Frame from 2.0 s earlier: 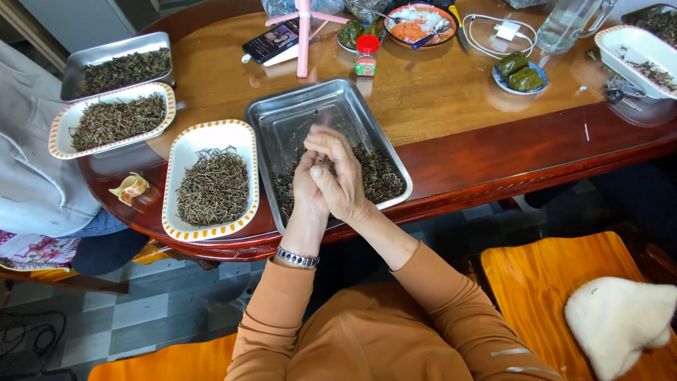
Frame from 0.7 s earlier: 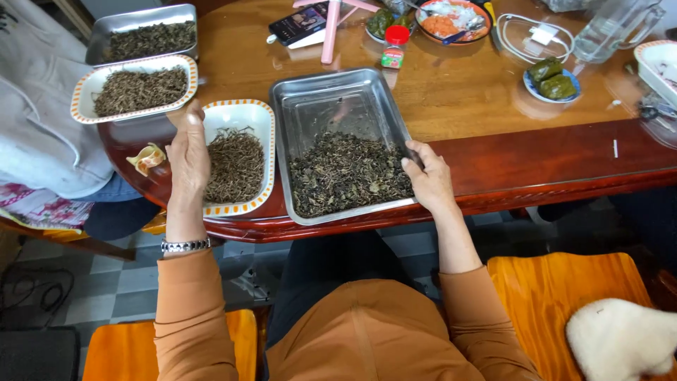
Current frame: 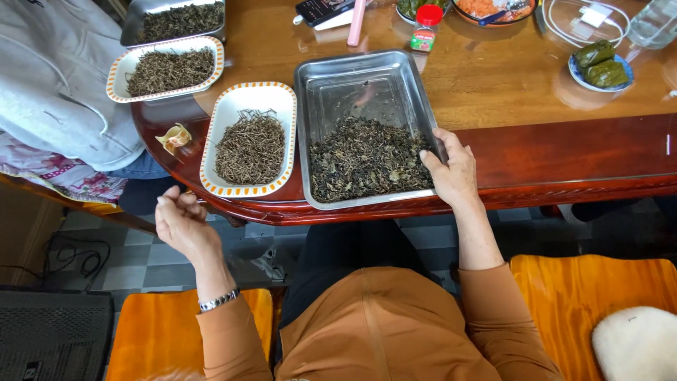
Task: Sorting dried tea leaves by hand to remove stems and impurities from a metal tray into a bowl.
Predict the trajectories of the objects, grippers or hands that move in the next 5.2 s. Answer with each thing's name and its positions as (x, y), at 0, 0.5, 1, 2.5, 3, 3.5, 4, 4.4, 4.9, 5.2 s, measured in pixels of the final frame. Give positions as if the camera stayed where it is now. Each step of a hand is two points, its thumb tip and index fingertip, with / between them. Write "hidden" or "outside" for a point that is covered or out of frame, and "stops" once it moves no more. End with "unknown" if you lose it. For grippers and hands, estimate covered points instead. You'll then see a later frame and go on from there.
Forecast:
left hand: (160, 198)/(177, 191) (286, 190)/(291, 195) (270, 201)/(283, 202) (250, 197)/(265, 206) (308, 230)/(309, 230) (337, 156)/(342, 148) (342, 157)/(348, 146) (341, 160)/(350, 152) (368, 141)/(366, 138) (328, 126)/(325, 131)
right hand: (421, 154)/(433, 132) (416, 157)/(437, 132) (422, 155)/(438, 130) (415, 156)/(435, 138) (369, 168)/(371, 169) (366, 172)/(363, 163) (366, 162)/(368, 165) (374, 148)/(372, 142) (366, 138)/(367, 137) (402, 129)/(404, 123)

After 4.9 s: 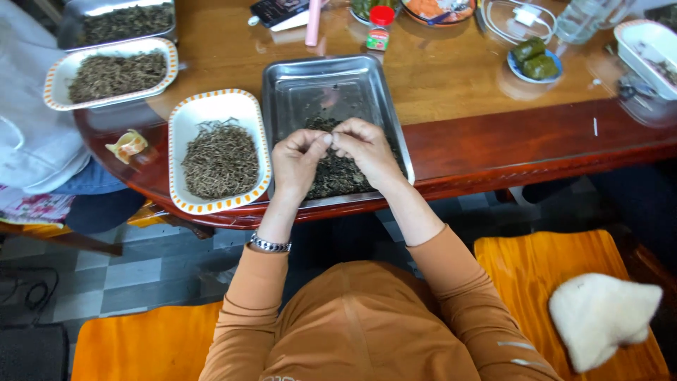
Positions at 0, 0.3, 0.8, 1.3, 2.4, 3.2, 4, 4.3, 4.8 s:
left hand: (332, 137)/(330, 135) (293, 125)/(290, 130) (289, 138)/(285, 131) (318, 135)/(316, 129) (306, 127)/(315, 136) (294, 127)/(297, 118) (342, 137)/(341, 154) (299, 149)/(309, 146) (323, 146)/(330, 144)
right hand: (331, 135)/(331, 134) (364, 125)/(365, 119) (333, 163)/(332, 154) (371, 114)/(372, 119) (343, 144)/(341, 138) (354, 117)/(359, 129) (355, 118)/(355, 127) (377, 112)/(377, 118) (351, 135)/(347, 136)

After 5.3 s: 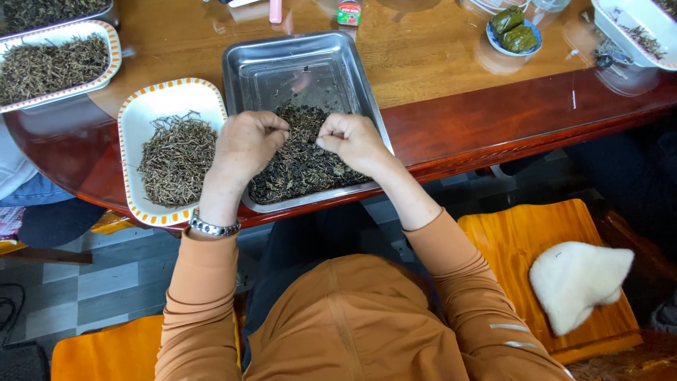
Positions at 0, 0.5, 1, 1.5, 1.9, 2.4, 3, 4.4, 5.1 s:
left hand: (283, 132)/(291, 130) (305, 138)/(305, 131) (293, 121)/(301, 125) (277, 128)/(276, 120) (243, 129)/(248, 121) (264, 135)/(262, 128) (268, 128)/(268, 121) (284, 141)/(288, 138) (266, 130)/(264, 121)
right hand: (321, 141)/(317, 141) (355, 119)/(358, 110) (327, 122)/(324, 113) (325, 95)/(326, 100) (323, 125)/(315, 124) (304, 140)/(305, 140) (302, 132)/(300, 134) (325, 119)/(320, 115) (295, 130)/(292, 125)

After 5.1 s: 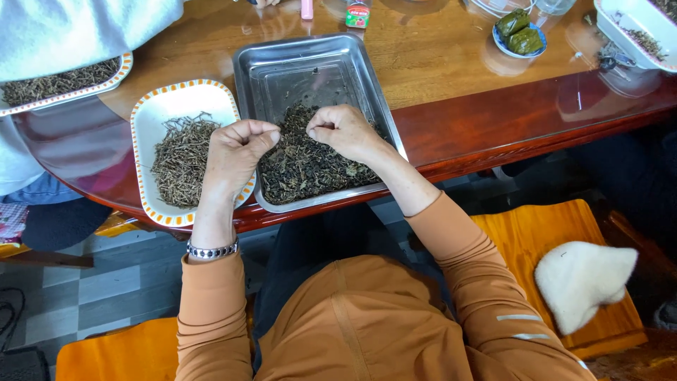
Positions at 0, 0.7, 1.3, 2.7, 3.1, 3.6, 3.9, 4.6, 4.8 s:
small bunch of dried tea stems: (278, 129) hidden hidden hidden hidden hidden hidden hidden (336, 125)
left hand: (284, 133)/(282, 124) (269, 126)/(274, 133) (279, 131)/(278, 115) (261, 125)/(265, 135) (251, 124)/(261, 136) (272, 128)/(273, 135) (275, 129)/(277, 132) (329, 137)/(324, 130) (342, 125)/(339, 123)
right hand: (310, 133)/(306, 128) (290, 150)/(297, 145) (335, 109)/(337, 110) (308, 149)/(302, 145) (319, 142)/(317, 140) (320, 144)/(315, 139) (313, 146)/(309, 147) (341, 124)/(340, 132) (341, 124)/(341, 131)

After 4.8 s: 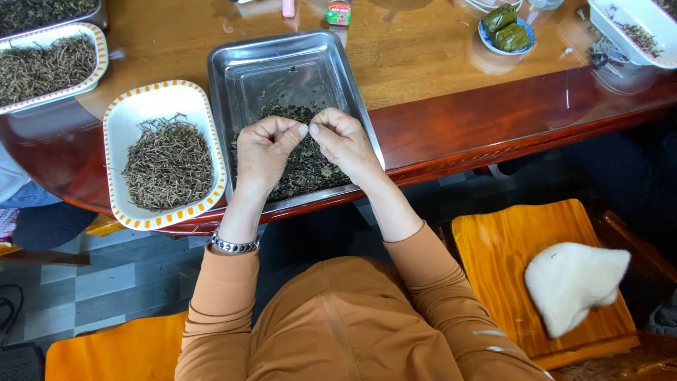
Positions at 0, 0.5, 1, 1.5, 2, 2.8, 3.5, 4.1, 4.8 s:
small bunch of dried tea stems: (307, 127) hidden hidden hidden hidden hidden hidden (292, 138) (292, 138)
left hand: (312, 127)/(309, 125) (232, 121)/(235, 126) (242, 126)/(240, 130) (243, 127)/(244, 128) (244, 130)/(246, 128) (299, 118)/(297, 112) (308, 125)/(297, 126) (290, 141)/(290, 143) (289, 140)/(286, 133)
right hand: (312, 126)/(313, 132) (349, 121)/(348, 125) (315, 128)/(309, 122) (319, 127)/(313, 129) (307, 127)/(307, 126) (352, 106)/(348, 115) (349, 120)/(342, 112) (344, 130)/(343, 120) (346, 112)/(336, 115)

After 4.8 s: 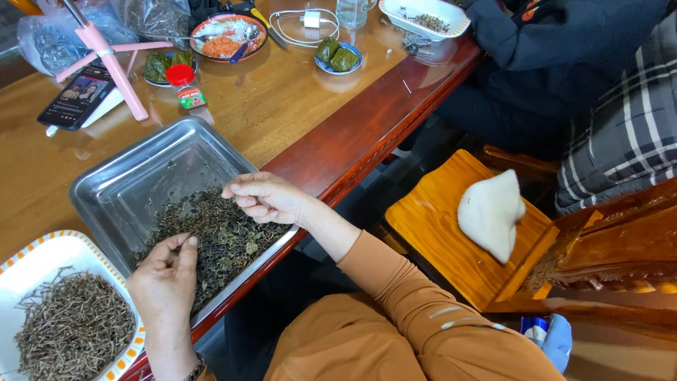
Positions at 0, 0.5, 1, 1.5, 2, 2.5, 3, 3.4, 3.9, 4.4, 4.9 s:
small bunch of dried tea stems: (194, 236) (202, 238) (190, 239) (171, 242) (151, 244) (149, 247) (151, 246) hidden hidden hidden hidden
left hand: (192, 239)/(186, 234) (205, 242)/(196, 236) (186, 241)/(179, 236) (153, 248)/(145, 243) (153, 249)/(144, 243) (152, 252)/(143, 248) (153, 251)/(145, 246) (157, 251)/(150, 247) (165, 258)/(160, 267) (193, 240)/(193, 239) (184, 236)/(178, 233)
right hand: (233, 188)/(225, 195) (232, 190)/(227, 192) (199, 245)/(191, 240) (218, 221)/(214, 218) (199, 229)/(197, 225) (182, 207)/(183, 213) (169, 175)/(173, 175) (205, 175)/(201, 168) (217, 186)/(212, 188) (222, 224)/(217, 221) (222, 227)/(215, 225)

